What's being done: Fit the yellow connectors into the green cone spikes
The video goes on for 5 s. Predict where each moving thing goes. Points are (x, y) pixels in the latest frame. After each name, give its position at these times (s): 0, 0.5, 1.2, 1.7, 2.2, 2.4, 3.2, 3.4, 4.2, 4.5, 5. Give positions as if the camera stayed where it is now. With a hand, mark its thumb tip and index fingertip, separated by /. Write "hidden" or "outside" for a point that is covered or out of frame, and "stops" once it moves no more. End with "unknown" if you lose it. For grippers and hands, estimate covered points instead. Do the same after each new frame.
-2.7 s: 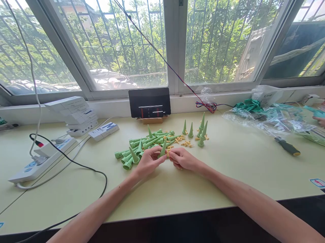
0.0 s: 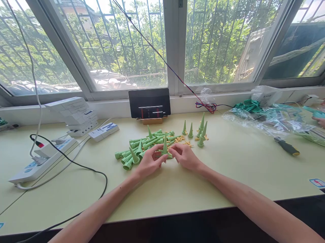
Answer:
green cone spike: (165, 146) (166, 149) (165, 148) (164, 148) (166, 151) (168, 152) (180, 157) (180, 158) (181, 160) (182, 158) (179, 156)
small yellow connector: (169, 151) (170, 155) (168, 158) (167, 158) (168, 153) hidden hidden hidden hidden hidden hidden
left hand: (169, 155)/(169, 148) (170, 157)/(171, 149) (168, 154)/(173, 151) (168, 154)/(172, 154) (168, 154)/(170, 154) (169, 156)/(169, 157) (168, 154)/(168, 155) (168, 154)/(168, 155) (169, 155)/(169, 158) (169, 155)/(169, 159) (169, 156)/(169, 161)
right hand: (169, 150)/(172, 156) (167, 158)/(172, 158) (165, 162)/(171, 163) (165, 162)/(172, 163) (167, 156)/(172, 158) (168, 153)/(171, 155) (177, 145)/(183, 150) (177, 146)/(182, 152) (176, 149)/(182, 153) (177, 144)/(183, 149) (176, 145)/(182, 150)

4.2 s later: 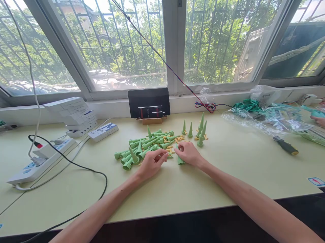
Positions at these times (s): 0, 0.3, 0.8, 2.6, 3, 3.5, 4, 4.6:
green cone spike: (180, 159) (181, 157) (179, 155) (184, 143) hidden hidden hidden hidden
right hand: (176, 149)/(182, 152) (177, 144)/(183, 149) (176, 145)/(182, 150) (183, 141)/(180, 137) (183, 142)/(178, 139) (184, 142)/(178, 136) (186, 142)/(180, 137) (185, 138)/(181, 135)

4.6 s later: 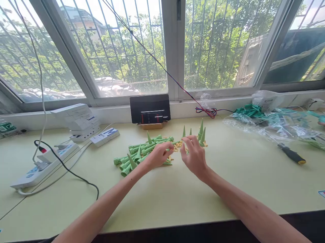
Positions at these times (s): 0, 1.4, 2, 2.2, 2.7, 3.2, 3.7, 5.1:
left hand: (173, 151)/(173, 152) (168, 158)/(167, 164) (167, 156)/(165, 166) (168, 155)/(164, 167) (165, 151)/(162, 164) (162, 147)/(163, 163) (168, 153)/(165, 163) (166, 154)/(165, 160)
right hand: (184, 145)/(181, 141) (170, 159)/(172, 166) (170, 161)/(170, 167) (170, 162)/(170, 168) (168, 166)/(169, 174) (167, 170)/(166, 175) (169, 164)/(168, 169) (171, 161)/(171, 164)

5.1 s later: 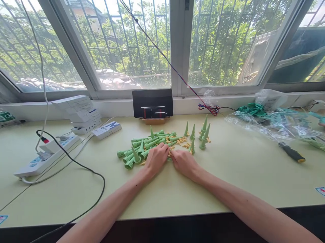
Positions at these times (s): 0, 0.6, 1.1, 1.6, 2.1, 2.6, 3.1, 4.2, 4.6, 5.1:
green cone spike: hidden hidden hidden hidden (159, 145) (154, 132) (159, 141) (167, 144) (168, 143) (160, 139)
left hand: (169, 148)/(167, 154) (164, 147)/(165, 148) (164, 151)/(165, 150) (162, 152)/(164, 151) (163, 146)/(164, 145) (161, 137)/(158, 138) (158, 137)/(159, 139) (172, 147)/(168, 147) (169, 144)/(169, 150) (164, 139)/(161, 145)
right hand: (173, 155)/(173, 158) (173, 156)/(174, 156) (175, 155)/(174, 157) (175, 154)/(175, 158) (167, 165)/(169, 164) (171, 159)/(173, 162) (174, 156)/(175, 158) (169, 154)/(171, 150) (171, 152)/(169, 151) (176, 148)/(172, 144)

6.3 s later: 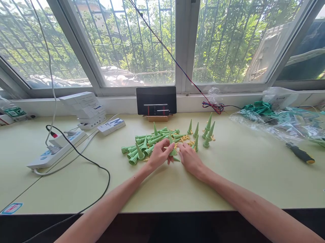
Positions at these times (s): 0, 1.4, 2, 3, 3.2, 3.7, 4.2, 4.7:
left hand: (176, 145)/(171, 149) (175, 142)/(171, 147) (176, 142)/(175, 146) (176, 143)/(179, 143) (176, 143)/(178, 143) (175, 143)/(174, 144) stops
right hand: (181, 151)/(177, 151) (182, 142)/(179, 139) (181, 143)/(179, 139) (182, 142)/(181, 142) (182, 142)/(181, 142) (182, 143)/(181, 143) (179, 144)/(174, 139) (178, 148)/(172, 145)

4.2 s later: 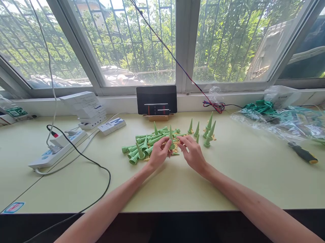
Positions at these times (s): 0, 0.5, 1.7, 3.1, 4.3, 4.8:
right hand: (180, 144)/(175, 139) (178, 147)/(173, 144) (177, 146)/(179, 156) (177, 146)/(181, 157) (178, 144)/(179, 155) (178, 144)/(176, 143)

